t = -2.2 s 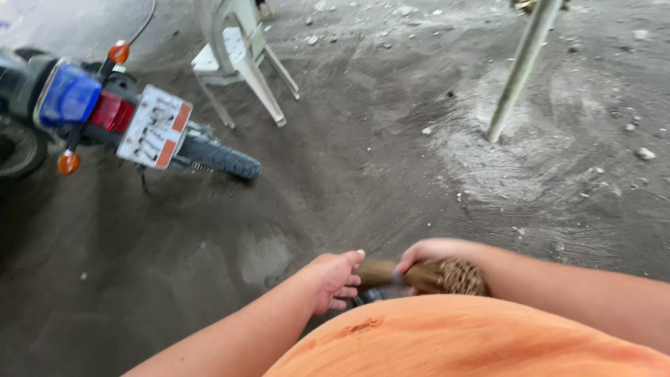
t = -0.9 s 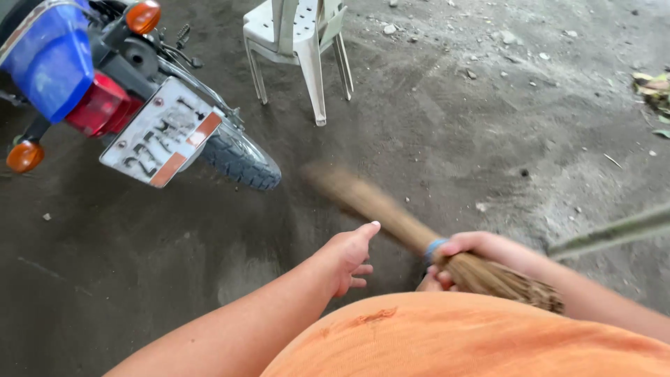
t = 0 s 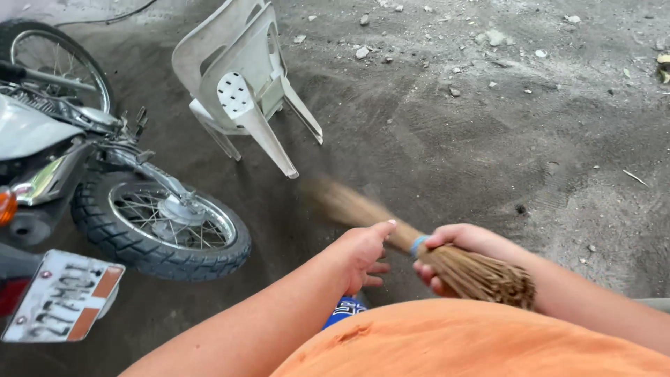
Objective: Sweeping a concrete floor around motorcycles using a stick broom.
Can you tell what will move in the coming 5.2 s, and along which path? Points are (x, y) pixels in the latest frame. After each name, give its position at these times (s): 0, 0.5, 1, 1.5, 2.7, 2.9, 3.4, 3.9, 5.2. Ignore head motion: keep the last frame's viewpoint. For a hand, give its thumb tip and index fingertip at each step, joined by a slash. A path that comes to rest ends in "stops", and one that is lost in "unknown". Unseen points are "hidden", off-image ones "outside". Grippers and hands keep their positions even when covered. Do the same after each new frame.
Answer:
brown stick broom with blue band: (414, 243) (502, 135) (437, 104) (405, 93) (366, 200) (328, 269) outside outside outside
left hand: (392, 223)/(386, 239) (396, 146)/(396, 169) (400, 90)/(397, 117) (396, 74)/(394, 107) (358, 182)/(373, 178) (319, 249)/(326, 244) outside outside outside
right hand: (432, 240)/(423, 257) (490, 139)/(493, 147) (444, 103)/(441, 114) (414, 94)/(412, 106) (359, 186)/(375, 201) (312, 265)/(335, 284) outside outside outside

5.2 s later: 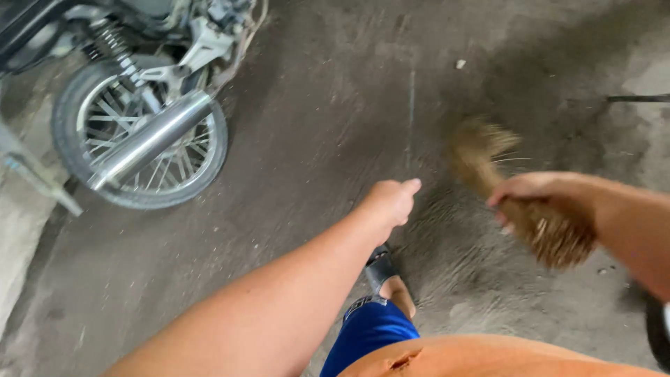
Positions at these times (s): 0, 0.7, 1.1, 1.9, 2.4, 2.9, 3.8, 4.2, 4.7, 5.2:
brown stick broom with blue band: (505, 196) (609, 71) outside outside outside outside outside outside outside outside
left hand: (419, 180)/(414, 204) (447, 58)/(432, 78) outside/(492, 3) outside outside outside outside outside outside outside
right hand: (490, 202)/(497, 216) (587, 83)/(594, 104) outside/(646, 33) outside outside outside outside outside outside outside

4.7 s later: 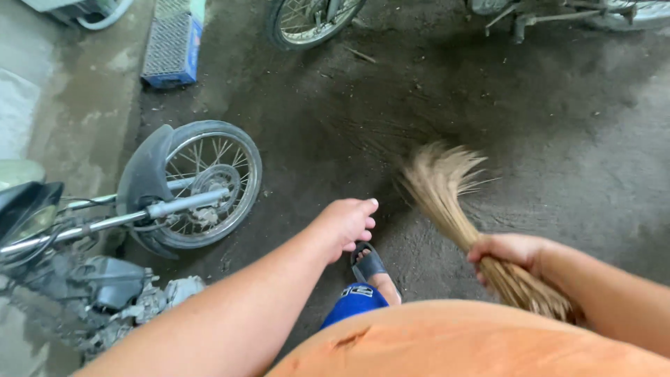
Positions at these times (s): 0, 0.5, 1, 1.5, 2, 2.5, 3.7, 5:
brown stick broom with blue band: (473, 243) (614, 155) (402, 62) outside (283, 14) outside (445, 13) (412, 6)
left hand: (373, 203)/(374, 212) (355, 105)/(359, 121) (315, 27)/(320, 48) (283, 37)/(291, 55) (234, 11)/(244, 29) (240, 5)/(250, 21) outside/(307, 12) outside
right hand: (472, 258)/(474, 266) (589, 155)/(584, 172) (407, 56)/(392, 66) outside/(424, 13) (285, 11)/(287, 23) outside/(309, 3) (451, 3)/(443, 15) (416, 0)/(422, 12)

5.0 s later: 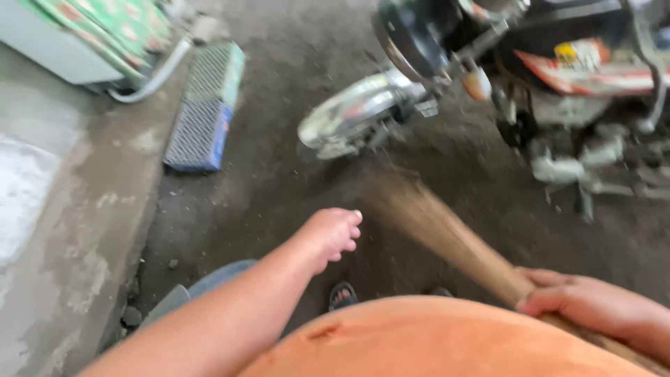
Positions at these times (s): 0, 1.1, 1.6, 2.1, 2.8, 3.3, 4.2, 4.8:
brown stick broom with blue band: (508, 285) (210, 128) (157, 136) (117, 108) (136, 107) (137, 85) (68, 61) (103, 31)
left hand: (356, 214)/(357, 220) (183, 132)/(197, 155) (136, 136)/(154, 159) (84, 116)/(116, 136) (84, 118)/(110, 137) (86, 85)/(116, 104) (20, 68)/(52, 91) (2, 109)/(33, 126)
right hand: (519, 301)/(515, 282) (199, 128)/(209, 131) (155, 131)/(166, 143) (118, 102)/(125, 109) (138, 99)/(144, 109) (137, 78)/(146, 86) (61, 54)/(70, 70) (98, 27)/(111, 41)

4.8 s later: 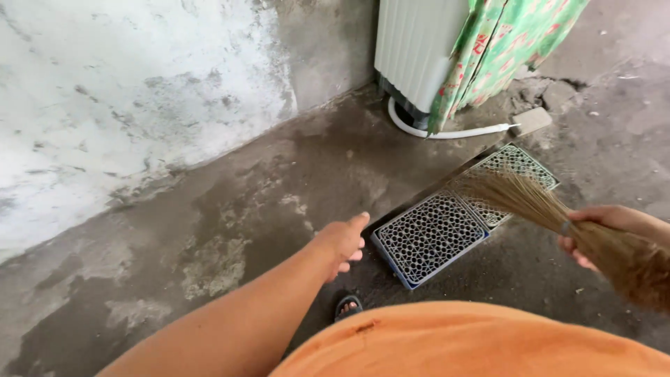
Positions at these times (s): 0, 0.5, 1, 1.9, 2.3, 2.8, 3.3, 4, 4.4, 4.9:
brown stick broom with blue band: (563, 221) (395, 183) (535, 179) outside outside outside outside outside outside outside
left hand: (365, 217)/(361, 232) (354, 155)/(356, 169) (415, 132)/(400, 147) (600, 6)/(570, 35) outside/(632, 5) outside outside outside outside outside
right hand: (567, 216)/(554, 236) (403, 176)/(396, 190) (554, 177)/(544, 198) outside outside outside outside outside outside outside

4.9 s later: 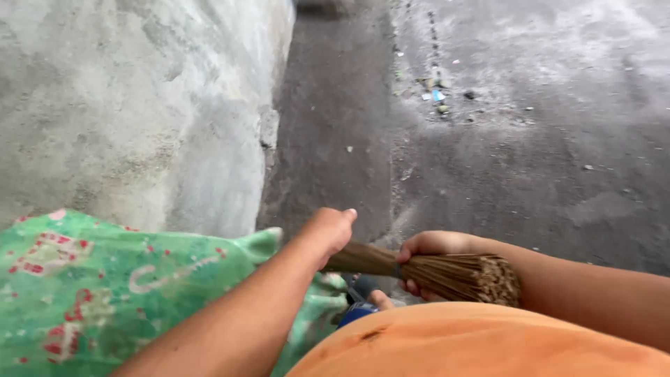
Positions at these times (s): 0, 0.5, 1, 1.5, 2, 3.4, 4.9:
brown stick broom with blue band: (400, 266) (402, 168) (394, 124) (315, 142) (355, 54) outside outside
left hand: (354, 211)/(349, 226) (282, 195)/(278, 209) (266, 173)/(266, 193) (260, 136)/(264, 155) (279, 76)/(276, 98) outside/(271, 3) outside
right hand: (403, 258)/(396, 272) (400, 174)/(393, 172) (395, 112)/(394, 123) (312, 135)/(320, 150) (358, 48)/(360, 66) outside outside

